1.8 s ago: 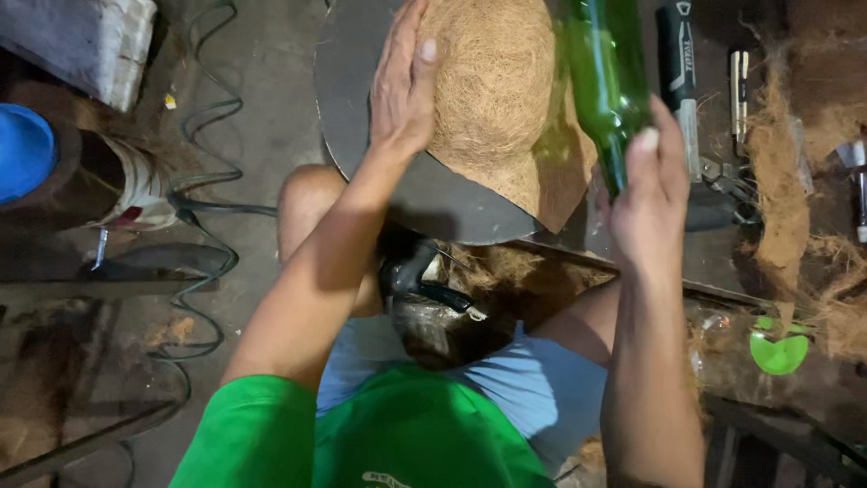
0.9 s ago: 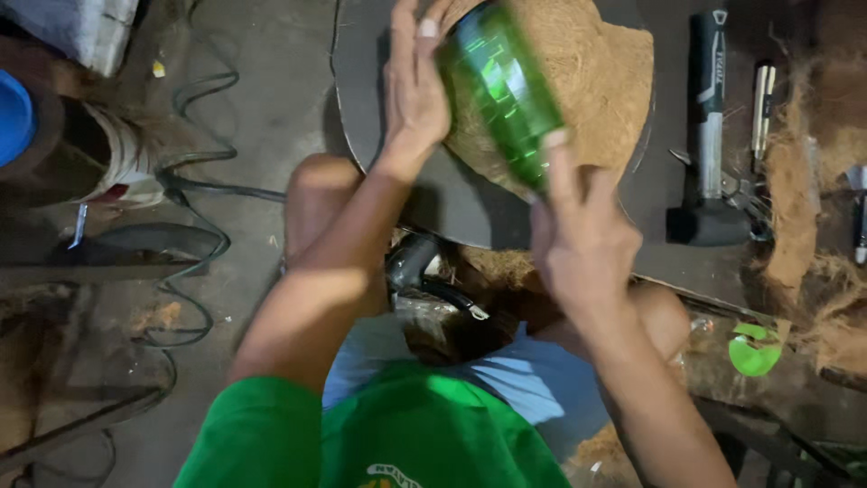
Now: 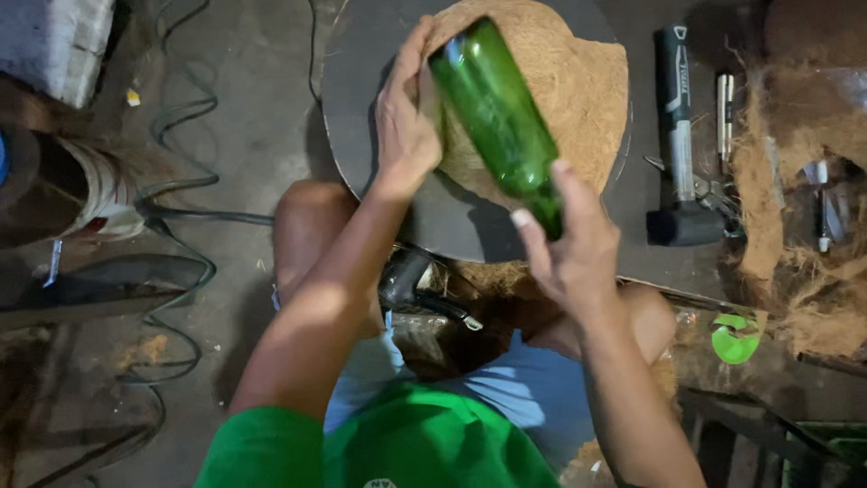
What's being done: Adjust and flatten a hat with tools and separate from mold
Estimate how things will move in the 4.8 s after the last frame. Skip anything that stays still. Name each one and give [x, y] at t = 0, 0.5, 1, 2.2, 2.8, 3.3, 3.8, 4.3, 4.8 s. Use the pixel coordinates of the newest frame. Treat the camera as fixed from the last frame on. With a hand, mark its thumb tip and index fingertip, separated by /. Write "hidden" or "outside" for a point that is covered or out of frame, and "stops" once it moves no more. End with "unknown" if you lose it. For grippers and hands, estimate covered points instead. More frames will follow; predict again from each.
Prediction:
brown coconut fiber hat: [542, 92] [518, 105] [510, 106] [501, 121] [515, 109] [528, 114] [545, 103] [588, 108] [588, 108]
green glass bottle: [497, 119] [622, 28] [568, 10] outside [651, 112] [550, 119] [541, 131] [540, 169] [498, 196]
left hand: [433, 67]/[423, 24] [445, 70]/[439, 16] [436, 73]/[404, 10] [414, 68]/[374, 9] [447, 72]/[441, 24] [455, 72]/[445, 19] [453, 69]/[442, 21] [530, 160]/[541, 52] [482, 137]/[451, 38]
right hand: [526, 206]/[557, 169] [675, 83]/[651, 76] [640, 30]/[662, 80] [575, 43]/outside [601, 231]/[608, 202] [567, 200]/[553, 194] [571, 209]/[574, 167] [563, 194]/[586, 163] [547, 224]/[560, 183]

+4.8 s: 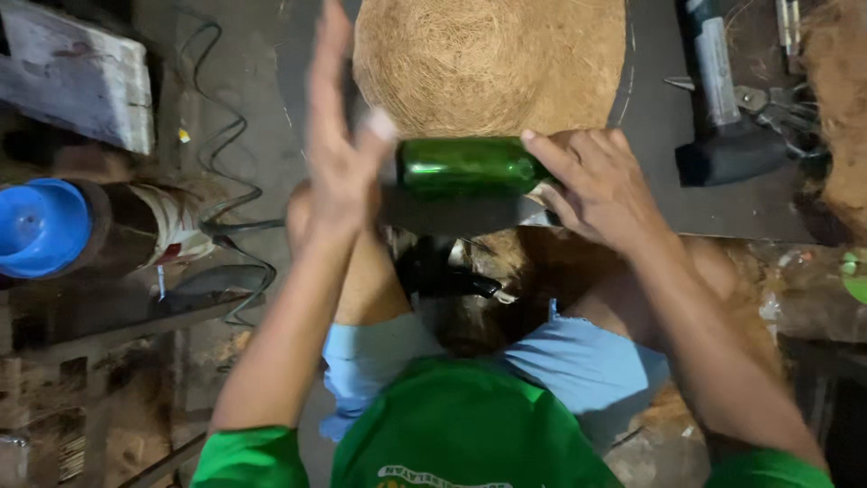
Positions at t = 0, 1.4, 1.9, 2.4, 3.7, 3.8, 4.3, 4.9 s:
brown coconut fiber hat: [474, 57] hidden [484, 87] [500, 96] [504, 107] [503, 102] [500, 112] [498, 111]
green glass bottle: [471, 167] [470, 151] [554, 108] [580, 129] [606, 89] [601, 84] [595, 109] [601, 115]
right hand: [538, 185]/[532, 139] [548, 185]/[522, 153] [556, 208]/[615, 154] [575, 210]/[597, 181] [655, 105]/[616, 148] [650, 115]/[627, 123] [609, 165]/[626, 133] [596, 177]/[633, 143]

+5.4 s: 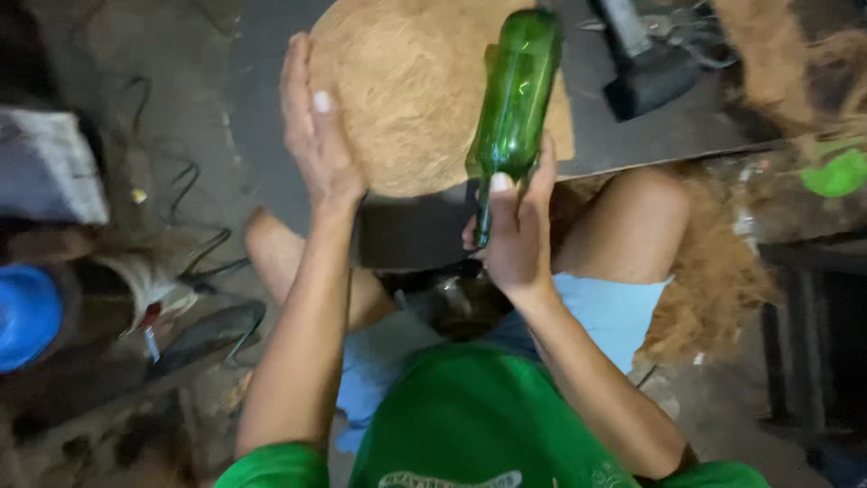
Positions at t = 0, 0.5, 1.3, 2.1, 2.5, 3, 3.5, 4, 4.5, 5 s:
brown coconut fiber hat: [417, 92] [418, 92] [396, 67] [370, 47] [370, 47] [370, 47] [376, 50] [386, 48] [386, 61] [367, 63]
green glass bottle: [515, 108] [511, 113] [549, 131] [494, 123] [496, 92] [520, 24] [510, 4] outside outside outside
left hand: [312, 93]/[292, 38] [315, 101]/[294, 49] [379, 119]/[276, 36] [567, 193]/[552, 106] [611, 96]/[564, 68] [574, 52]/[570, 14] [512, 199]/[496, 116] [514, 206]/[492, 126] [325, 83]/[244, 5] [343, 73]/[253, 10]
right hand: [496, 172]/[533, 126] [491, 177]/[522, 140] [590, 185]/[606, 120] [571, 157]/[550, 125] [602, 91]/[606, 121] [590, 87]/[595, 94] [531, 80]/[551, 63] [526, 17]/[547, 27] [471, 37]/[497, 9] [433, 14]/outside

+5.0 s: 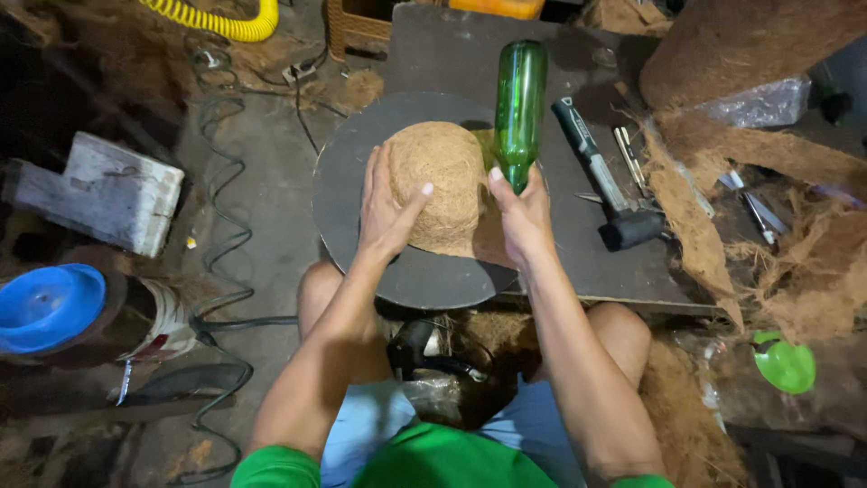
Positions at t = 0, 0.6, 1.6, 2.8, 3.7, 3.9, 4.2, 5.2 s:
brown coconut fiber hat: [442, 187] [472, 192] [472, 197] [472, 197] [474, 197] [472, 197] [476, 195] [476, 188]
green glass bottle: [519, 111] [592, 155] [662, 158] [671, 151] stops
left hand: [431, 186]/[386, 144] [446, 230]/[404, 139] [438, 213]/[406, 143] [439, 216]/[410, 150] [441, 198]/[414, 144] [438, 201]/[412, 147] [440, 187]/[423, 131] [440, 224]/[409, 165]
right hand: [490, 171]/[509, 155] [589, 198]/[613, 194] [694, 109]/[719, 102] [539, 256]/[546, 237] [533, 248]/[536, 232] [533, 247]/[535, 233] [553, 252]/[546, 246] [525, 279]/[501, 262]

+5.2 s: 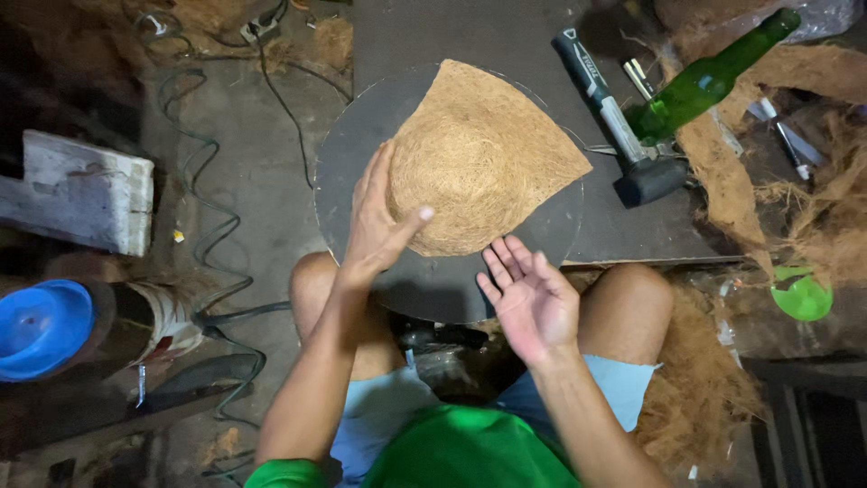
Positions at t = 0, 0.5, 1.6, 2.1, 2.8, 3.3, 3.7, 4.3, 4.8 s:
left hand: [438, 211]/[394, 141] [414, 205]/[387, 163] [391, 139]/[378, 120] [389, 105]/[375, 107] [394, 132]/[393, 126] [392, 125]/[386, 126] [390, 128]/[385, 131] [414, 138]/[405, 125] [408, 139]/[409, 120]
right hand: [538, 255]/[509, 236] [545, 229]/[540, 206] [558, 126]/[583, 119] [538, 111]/[542, 102] [542, 121]/[535, 110] [543, 119]/[540, 117] [534, 140]/[531, 133] [534, 139]/[534, 134] [542, 130]/[552, 134]

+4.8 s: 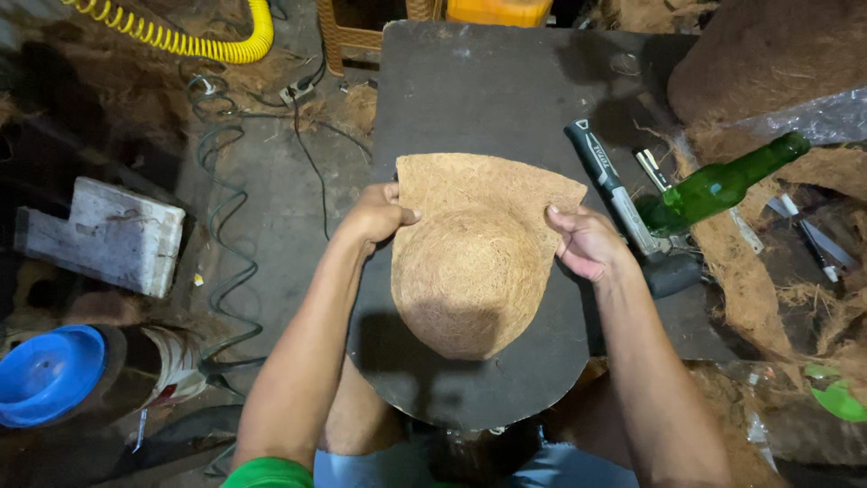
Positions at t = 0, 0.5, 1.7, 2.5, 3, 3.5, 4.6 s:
brown coconut fiber hat: [477, 251] [477, 254] [452, 281] [417, 256] [433, 253] [408, 261] [449, 251]
green glass bottle: [714, 188] [714, 188] [714, 188] [714, 188] [714, 188] [714, 188] [801, 160]
round dark gray turntable board: [469, 296] [469, 296] [445, 321] [435, 280] [453, 263] [432, 257] [462, 245]
left hand: [418, 216]/[421, 197] [421, 215]/[424, 194] [383, 277]/[379, 253] [368, 339]/[359, 324] [369, 333]/[355, 313] [407, 362]/[374, 332] [500, 355]/[479, 323]
right hand: [553, 212]/[563, 216] [548, 203]/[552, 212] [545, 283]/[549, 262] [537, 320]/[548, 278] [541, 261]/[547, 245] [529, 220]/[532, 198] [783, 184]/[836, 146]

